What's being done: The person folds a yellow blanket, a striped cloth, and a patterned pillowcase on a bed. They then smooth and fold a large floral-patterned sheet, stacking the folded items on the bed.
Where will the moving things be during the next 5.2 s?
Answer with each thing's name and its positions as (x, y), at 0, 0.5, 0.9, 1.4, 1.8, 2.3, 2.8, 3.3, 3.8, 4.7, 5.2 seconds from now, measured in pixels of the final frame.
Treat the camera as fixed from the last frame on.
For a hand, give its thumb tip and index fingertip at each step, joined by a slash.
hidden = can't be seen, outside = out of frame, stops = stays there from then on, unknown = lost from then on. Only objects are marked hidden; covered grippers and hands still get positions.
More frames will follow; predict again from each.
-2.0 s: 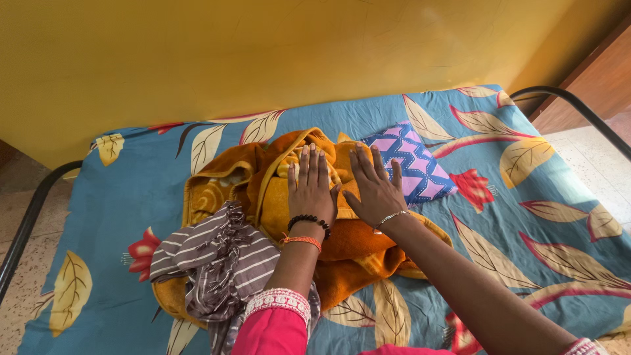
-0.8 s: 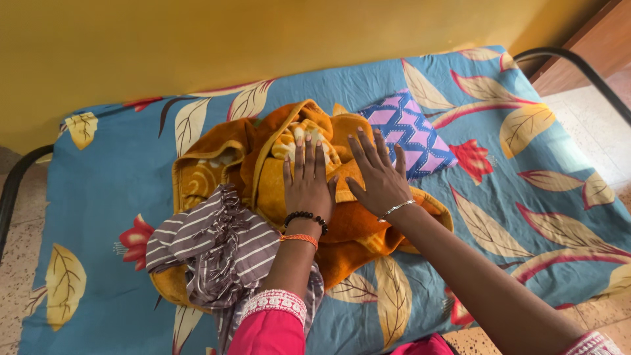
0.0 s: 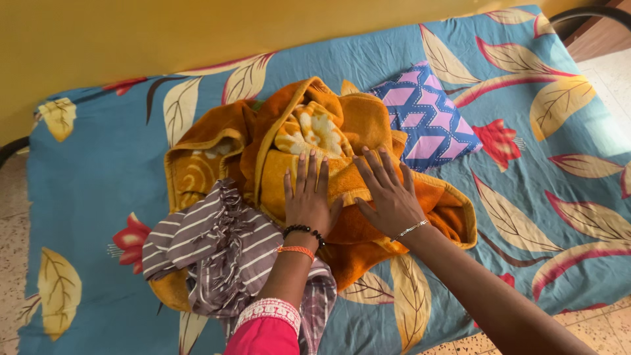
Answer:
yellow-orange fleece blanket: (306, 177) (306, 177) (306, 177) (316, 176) (313, 178) (316, 175) (326, 167) (350, 199) (325, 184) (381, 167) (347, 121)
left hand: (344, 197)/(324, 158) (334, 189)/(322, 162) (327, 188)/(321, 174) (325, 167)/(317, 148) (325, 192)/(310, 169) (330, 189)/(318, 183) (368, 191)/(357, 182) (344, 186)/(308, 132) (318, 262)/(221, 176) (308, 173)/(304, 148) (243, 57)/outside
right hand: (358, 203)/(359, 156) (361, 199)/(359, 159) (356, 191)/(347, 162) (358, 204)/(353, 187) (365, 233)/(359, 218) (358, 225)/(361, 199) (361, 207)/(370, 158) (381, 194)/(380, 175) (373, 147)/(388, 97) (485, 118)/(482, 59) (362, 240)/(367, 201)

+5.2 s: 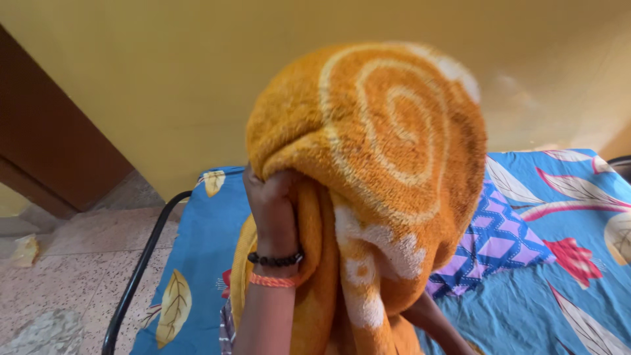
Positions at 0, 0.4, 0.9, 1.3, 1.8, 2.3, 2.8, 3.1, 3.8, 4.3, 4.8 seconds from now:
yellow-orange fleece blanket: (360, 197) (328, 154) (280, 162) (273, 267) (248, 263) stops
grey-purple striped cloth: (227, 330) (227, 330) (227, 330) (227, 330) (227, 330) (227, 330) (227, 330) (264, 284) (287, 265) (347, 238) (303, 240)
left hand: (289, 167)/(294, 140) (168, 90)/(182, 70) (168, 140)/(155, 102) (265, 255)/(259, 226) (273, 307)/(270, 275) outside/(294, 338) outside/(302, 331) outside/(308, 320) (294, 324)/(302, 278) (280, 211)/(290, 188) (263, 137)/(264, 114)
right hand: (382, 296)/(388, 265) (346, 211)/(360, 184) (312, 190)/(331, 160) (324, 273)/(326, 238) (319, 304)/(321, 271) (323, 348)/(337, 316) outside/(328, 338) (306, 354)/(311, 349) (378, 298)/(370, 283) (494, 204)/(489, 187) (420, 251)/(422, 204)

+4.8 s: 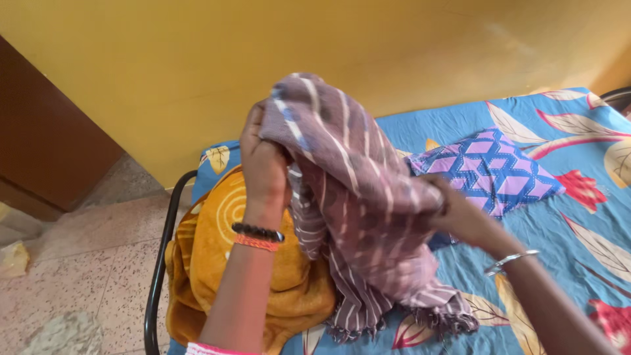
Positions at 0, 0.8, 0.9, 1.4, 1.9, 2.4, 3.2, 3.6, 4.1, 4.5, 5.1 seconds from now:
grey-purple striped cloth: (360, 202) (291, 169) (279, 161) (259, 161) (256, 231) (239, 251) stops
left hand: (282, 123)/(284, 100) (124, 79)/(125, 48) (109, 94)/(107, 64) (195, 157)/(191, 125) (279, 257)/(265, 221) (293, 249)/(262, 207) (353, 236)/(326, 174) (415, 235)/(392, 171) (436, 238)/(420, 177) (447, 235)/(431, 179) (457, 233)/(443, 180)
right hand: (422, 222)/(419, 181) (389, 198)/(385, 188) (391, 180)/(394, 159) (308, 115)/(310, 94) (302, 238)/(286, 206) (299, 240)/(288, 203) (361, 229)/(361, 179) (424, 232)/(424, 179) (446, 230)/(449, 186) (459, 231)/(463, 185) (482, 242)/(483, 200)

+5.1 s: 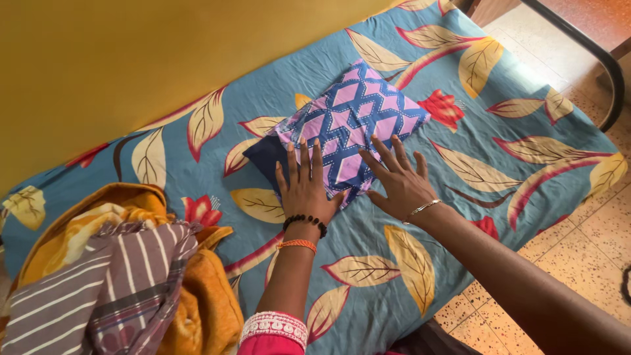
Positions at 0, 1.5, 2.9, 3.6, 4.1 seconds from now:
pillow in purple-blue patterned pillowcase: (340, 133) (335, 134) (353, 175) (351, 185) (312, 238)
left hand: (344, 195)/(314, 142) (335, 175)/(308, 154) (340, 227)/(336, 210) (338, 224)/(335, 205) (308, 249)/(308, 233)
right hand: (368, 199)/(362, 152) (365, 145)/(355, 125) (400, 188)/(389, 180) (410, 211)/(393, 177) (401, 244)/(385, 227)

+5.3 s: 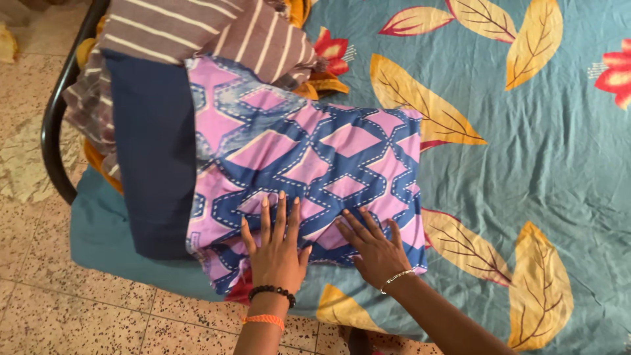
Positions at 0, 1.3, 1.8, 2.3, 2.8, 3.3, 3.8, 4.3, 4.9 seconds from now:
pillow in purple-blue patterned pillowcase: (266, 173) (338, 153) hidden hidden hidden hidden hidden hidden hidden
left hand: (309, 247)/(296, 197) (465, 190)/(467, 154) (485, 171)/(466, 136) (493, 177)/(462, 137) (494, 176)/(457, 139) (487, 179)/(452, 140) (485, 176)/(451, 140) (510, 91)/(490, 72) (515, 76)/(497, 65)
right hand: (357, 260)/(336, 219) (522, 196)/(529, 172) (514, 184)/(532, 164) (513, 184)/(530, 166) (519, 179)/(531, 161) (514, 184)/(526, 165) (516, 182)/(527, 162) (514, 186)/(525, 168) (517, 191)/(529, 174)

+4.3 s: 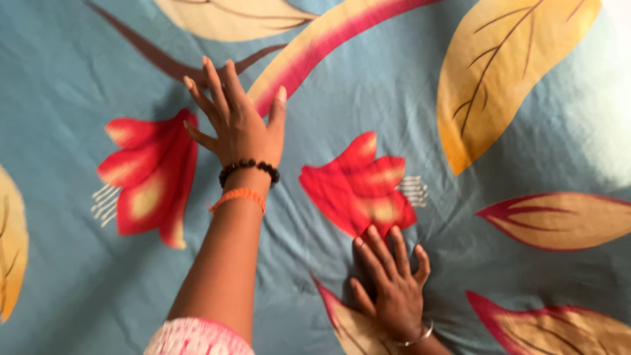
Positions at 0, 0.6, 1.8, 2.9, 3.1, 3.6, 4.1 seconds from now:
left hand: (283, 96)/(228, 68) (277, 61)/(230, 50) (261, 68)/(213, 59) (272, 56)/(227, 43) (275, 53)/(231, 41) (276, 51)/(233, 37) (277, 48)/(234, 32)
right hand: (354, 280)/(362, 241) (365, 275)/(371, 250) (408, 22)/(409, 8) outside outside outside outside

